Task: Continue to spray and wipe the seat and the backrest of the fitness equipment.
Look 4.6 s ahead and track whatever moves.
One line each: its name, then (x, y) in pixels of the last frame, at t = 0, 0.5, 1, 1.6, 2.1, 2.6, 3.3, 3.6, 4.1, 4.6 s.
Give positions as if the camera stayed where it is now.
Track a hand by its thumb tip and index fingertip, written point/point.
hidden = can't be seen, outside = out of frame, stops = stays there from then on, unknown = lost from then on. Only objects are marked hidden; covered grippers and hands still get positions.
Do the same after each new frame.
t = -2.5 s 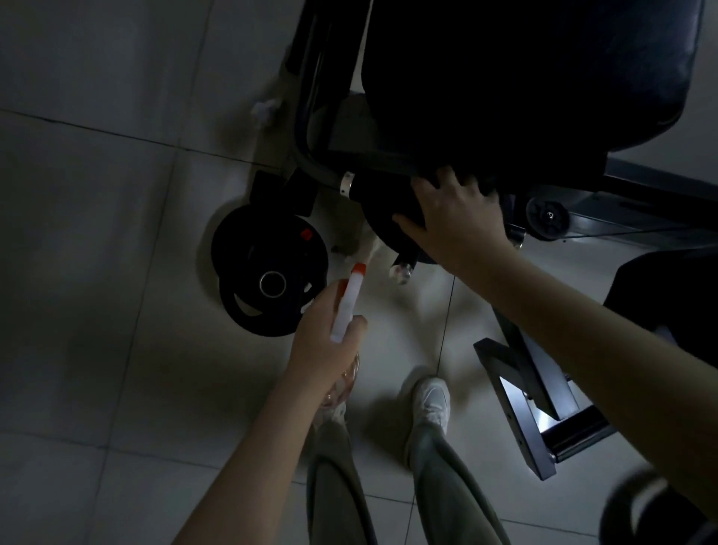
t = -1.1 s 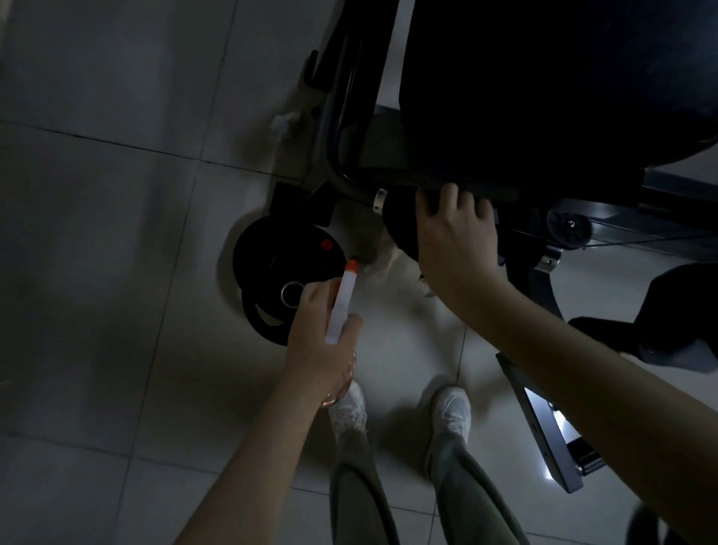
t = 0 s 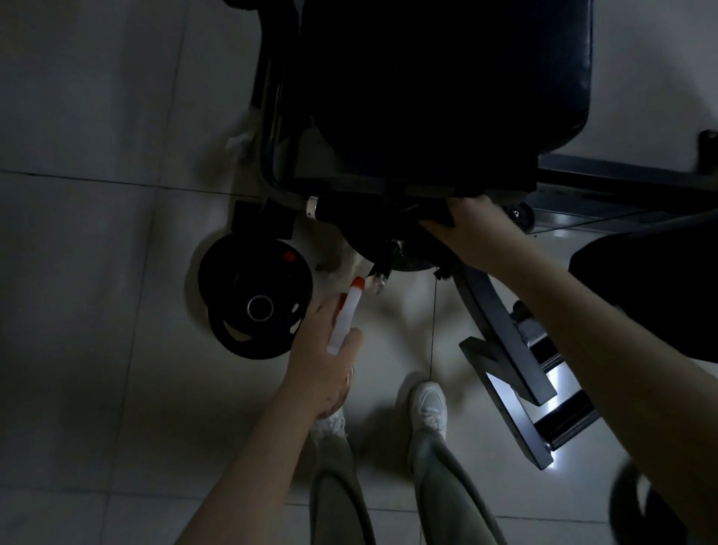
pink spray bottle with white and red nozzle: (338, 362) (332, 364) (308, 338) (318, 309) (335, 277) (315, 291) (309, 312) (313, 316) (315, 318) (330, 321)
black cloth: (462, 228) (470, 243) (419, 304) (401, 307) (407, 291) (406, 290) (407, 305) (410, 305) (417, 302) (420, 305)
left hand: (356, 324)/(358, 306) (351, 327)/(354, 300) (337, 311)/(353, 280) (349, 289)/(350, 278) (369, 258)/(376, 245) (349, 273)/(380, 261) (366, 281)/(366, 273) (363, 281)/(367, 278) (366, 302)/(357, 304) (384, 272)/(381, 267)
right hand: (422, 220)/(431, 202) (480, 222)/(468, 226) (414, 286)/(420, 292) (409, 292)/(409, 294) (413, 273)/(404, 274) (417, 276)/(407, 274) (422, 292)/(419, 291) (424, 292)/(423, 293) (433, 290)/(431, 291) (437, 292)/(434, 291)

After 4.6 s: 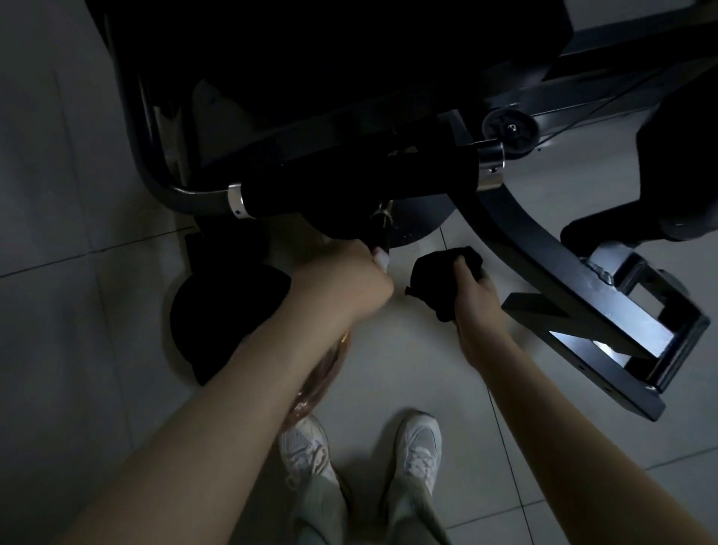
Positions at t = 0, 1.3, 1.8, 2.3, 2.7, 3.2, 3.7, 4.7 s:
pink spray bottle with white and red nozzle: (331, 348) (293, 313) (294, 316) (292, 322) (295, 323) (301, 325) (294, 334) (275, 354)
black cloth: (441, 281) (387, 235) (380, 232) (373, 230) (383, 235) (387, 244) (369, 256) (374, 276)
left hand: (378, 258)/(372, 252) (327, 254)/(329, 248) (329, 258)/(316, 271) (326, 271)/(326, 262) (337, 270)/(336, 256) (329, 282)/(312, 294) (321, 285)/(320, 300) (306, 300)/(311, 288)
right hand: (457, 257)/(452, 256) (390, 212)/(382, 218) unknown

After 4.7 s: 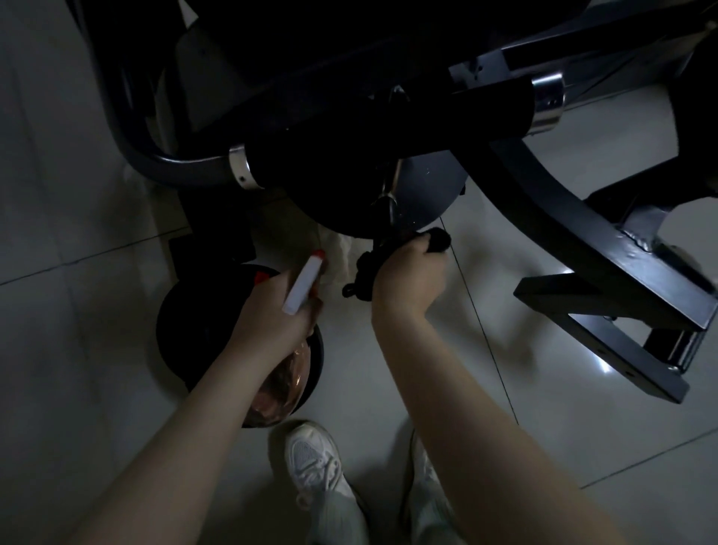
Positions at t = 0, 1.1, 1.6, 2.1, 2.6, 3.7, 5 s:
pink spray bottle with white and red nozzle: (286, 354) (294, 343) (298, 337) (302, 341) (310, 343) (294, 369) (231, 397)
black cloth: (390, 261) (391, 239) (399, 238) (404, 218) (414, 235) (395, 242) (490, 133)
left hand: (317, 290)/(321, 278) (321, 282)/(324, 243) (321, 283)/(334, 248) (329, 282)/(335, 246) (338, 287)/(343, 255) (327, 309)/(340, 295) (287, 274)/(307, 212)
right hand: (426, 234)/(409, 242) (390, 213)/(379, 224) (396, 223)/(386, 224) (401, 207)/(395, 213) (410, 221)/(398, 220) (387, 237)/(392, 213) (464, 146)/(485, 83)

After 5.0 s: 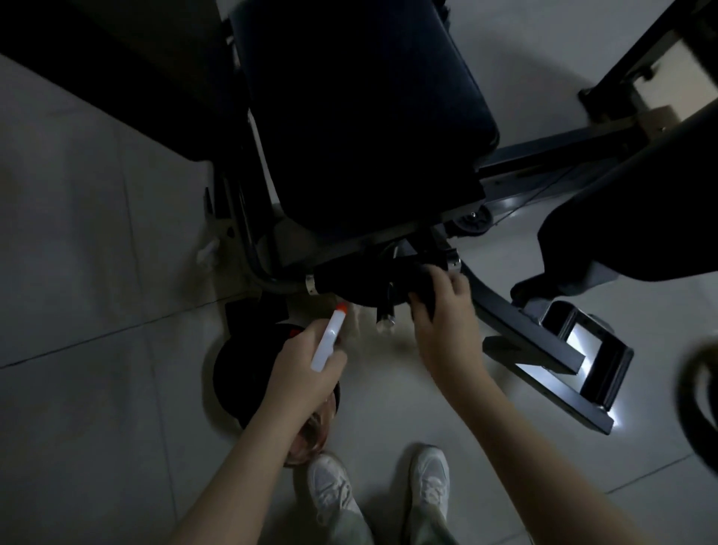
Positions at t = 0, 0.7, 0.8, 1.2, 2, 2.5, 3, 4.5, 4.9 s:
pink spray bottle with white and red nozzle: (315, 399) (296, 319) (290, 317) (294, 286) (304, 115) (289, 102) (295, 170) (247, 41) outside
black cloth: (424, 287) (430, 145) (434, 145) (418, 96) (404, 62) (405, 62) (404, 65) (405, 109) (396, 99)
left hand: (339, 344)/(347, 315) (316, 246)/(309, 253) (310, 237)/(304, 246) (305, 209)/(309, 220) (289, 42)/(297, 43) (271, 13)/(268, 25) (292, 87)/(304, 93) outside outside
right hand: (413, 293)/(422, 265) (396, 147)/(406, 103) (397, 149)/(403, 105) (384, 105)/(381, 63) (378, 71)/(376, 54) (378, 68)/(377, 50) (377, 70)/(377, 53) (391, 141)/(376, 95) (390, 142)/(367, 88)

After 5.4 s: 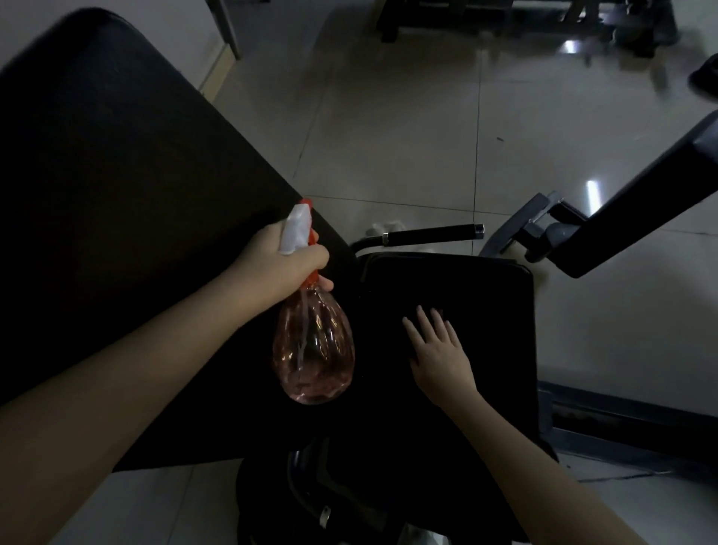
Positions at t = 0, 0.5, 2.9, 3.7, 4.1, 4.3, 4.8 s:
pink spray bottle with white and red nozzle: (311, 317) (312, 316) (260, 458) (221, 526) (228, 530) (236, 525) (240, 522)
black cloth: (432, 340) (393, 290) (396, 336) (391, 393) (381, 428) (359, 440) (363, 464)
left hand: (343, 261)/(328, 241) (324, 254)/(323, 236) (310, 382)/(318, 361) (298, 438)/(287, 445) (296, 446)/(278, 457) (300, 439)/(286, 439) (298, 447)/(288, 441)
right hand: (403, 344)/(406, 307) (372, 297)/(373, 264) (371, 343)/(378, 307) (364, 407)/(363, 367) (357, 444)/(353, 400) (333, 453)/(342, 409) (340, 489)/(338, 439)

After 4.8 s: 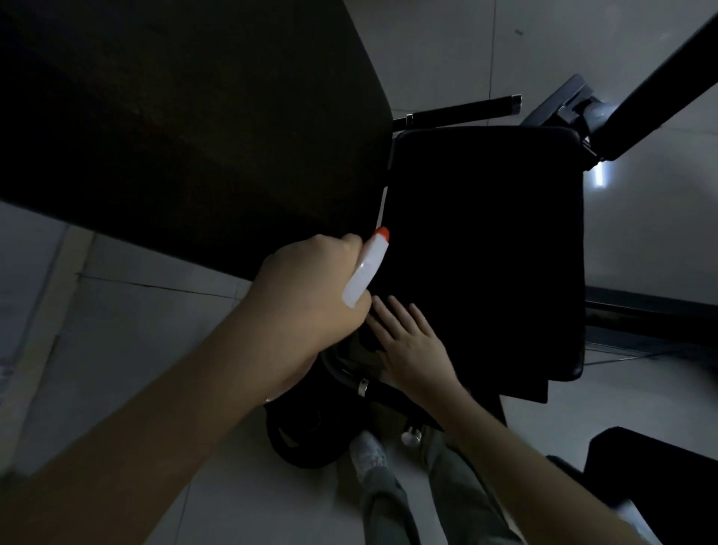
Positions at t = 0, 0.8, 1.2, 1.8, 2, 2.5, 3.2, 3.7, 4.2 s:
pink spray bottle with white and red nozzle: (314, 343) (318, 353) (353, 417) (372, 359) (385, 329) (403, 274) (395, 257) stops
black cloth: (402, 335) (532, 319) (531, 292) (531, 295) (531, 294) (530, 292) (493, 161) (479, 164) (467, 144)
left hand: (365, 274)/(356, 265) (385, 330)/(402, 297) (398, 369)/(411, 343) (422, 298)/(408, 311) (429, 266)/(419, 281) (429, 203)/(431, 216) (410, 200)/(412, 199) stops
right hand: (380, 358)/(375, 314) (502, 321)/(509, 286) (503, 290)/(510, 257) (507, 288)/(513, 259) (507, 289)/(513, 260) (504, 288)/(511, 260) (475, 166)/(482, 131) (462, 176)/(450, 137) (446, 148)/(444, 115)

